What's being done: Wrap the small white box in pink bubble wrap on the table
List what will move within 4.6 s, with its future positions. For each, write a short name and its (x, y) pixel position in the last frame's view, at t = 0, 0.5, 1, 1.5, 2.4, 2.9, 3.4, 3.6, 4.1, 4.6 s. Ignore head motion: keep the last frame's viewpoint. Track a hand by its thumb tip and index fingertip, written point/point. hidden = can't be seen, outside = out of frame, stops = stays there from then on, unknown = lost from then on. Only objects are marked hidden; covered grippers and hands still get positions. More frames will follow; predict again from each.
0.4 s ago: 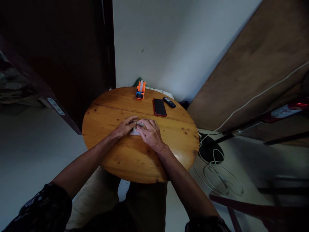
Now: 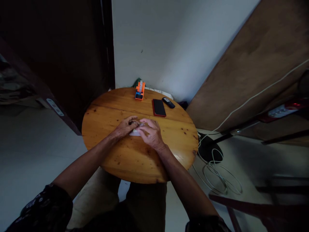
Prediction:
pink bubble wrap: (136, 131) (137, 132) (138, 131) (138, 130) (138, 130) (139, 131) (141, 132) stops
small white box: hidden hidden (138, 128) (139, 127) (138, 127) (139, 129) (142, 131) (142, 131) (141, 131) (143, 135)
left hand: (139, 124)/(138, 118) (139, 125)/(138, 116) (137, 125)/(137, 117) (134, 123)/(134, 116) (134, 123)/(135, 118) (139, 127)/(138, 118) (142, 137)/(141, 118) (142, 136)/(140, 116) (142, 137)/(140, 116) (142, 133)/(145, 124)
right hand: (140, 128)/(138, 129) (142, 130)/(139, 129) (144, 128)/(141, 126) (144, 127)/(140, 123) (141, 127)/(141, 123) (144, 124)/(143, 125) (153, 119)/(151, 120) (152, 119)/(151, 115) (146, 122)/(146, 124) (155, 117)/(154, 119)

